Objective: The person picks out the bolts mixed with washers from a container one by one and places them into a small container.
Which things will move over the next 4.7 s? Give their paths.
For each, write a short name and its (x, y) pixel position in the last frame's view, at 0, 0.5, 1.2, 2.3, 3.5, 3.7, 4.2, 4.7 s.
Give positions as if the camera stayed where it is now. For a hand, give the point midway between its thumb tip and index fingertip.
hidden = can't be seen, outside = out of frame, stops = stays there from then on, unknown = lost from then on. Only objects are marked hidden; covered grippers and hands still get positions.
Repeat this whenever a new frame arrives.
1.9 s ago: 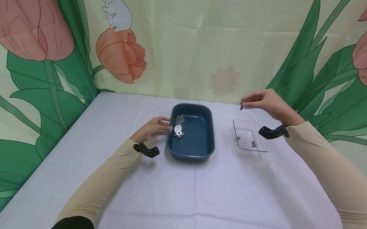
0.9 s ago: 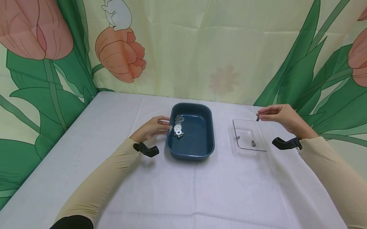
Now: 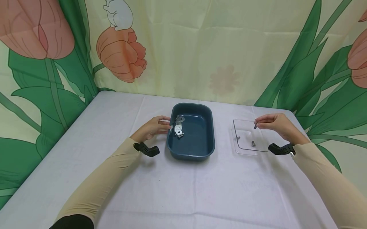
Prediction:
small steel bolt: (255, 126) (249, 136) stops
small steel bolt: (181, 135) (181, 135) (181, 135) (181, 135) (181, 135) (181, 135) (179, 138) (176, 143)
right hand: (258, 124) (259, 123) (256, 118) (205, 113) (184, 132) (184, 133) (182, 137) (179, 140)

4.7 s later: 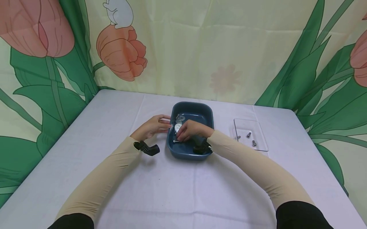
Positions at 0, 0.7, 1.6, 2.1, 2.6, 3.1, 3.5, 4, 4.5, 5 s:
small steel bolt: (177, 141) (178, 144) (174, 142) (172, 143) (173, 140) (173, 134) (174, 129) (177, 122) (181, 117) (192, 112)
right hand: (179, 139) (184, 142) (176, 142) (174, 142) (173, 137) (174, 132) (175, 129) (179, 120) (184, 117) (194, 112)

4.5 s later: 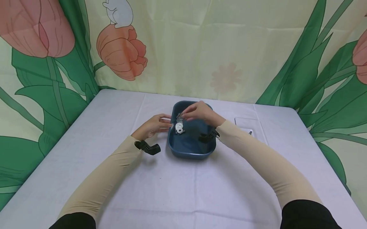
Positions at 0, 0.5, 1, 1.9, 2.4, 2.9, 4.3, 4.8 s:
small steel bolt: (182, 116) (192, 111) (207, 108) (230, 109) (242, 109) (247, 113) (250, 122) (245, 133)
right hand: (184, 116) (194, 111) (210, 108) (233, 108) (243, 109) (250, 113) (251, 122) (253, 121)

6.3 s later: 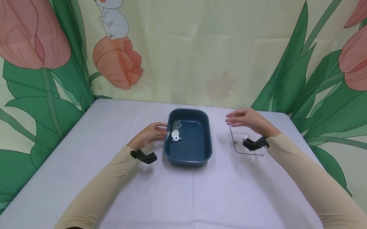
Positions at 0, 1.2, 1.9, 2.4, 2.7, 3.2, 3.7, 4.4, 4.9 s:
right hand: (230, 119) (192, 122) (178, 131) (174, 134) (174, 136) (173, 137) (172, 137) (172, 135) (173, 132)

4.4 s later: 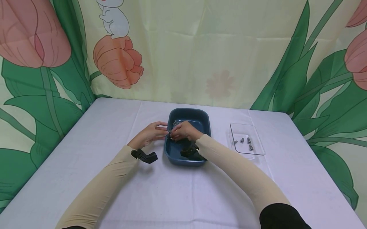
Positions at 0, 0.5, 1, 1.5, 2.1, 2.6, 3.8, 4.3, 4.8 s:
small steel bolt: (171, 136) (172, 134) (175, 129) (180, 126) (192, 121) (203, 118) (237, 117) (248, 120) (256, 126)
right hand: (172, 135) (173, 132) (177, 129) (181, 126) (194, 121) (206, 117) (239, 117) (251, 119) (258, 125)

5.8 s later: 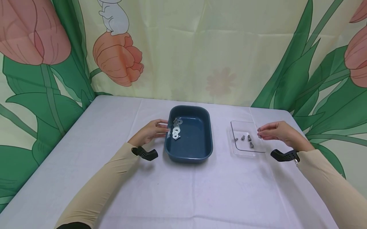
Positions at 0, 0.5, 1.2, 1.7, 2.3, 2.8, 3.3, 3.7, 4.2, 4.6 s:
small steel bolt: (259, 135) (259, 138) (239, 146) (239, 146) (239, 146) hidden hidden hidden hidden hidden
right hand: (259, 133) (258, 137) (259, 135) (260, 133) (250, 126) (230, 123) (208, 123) (195, 126) (185, 132) (182, 135)

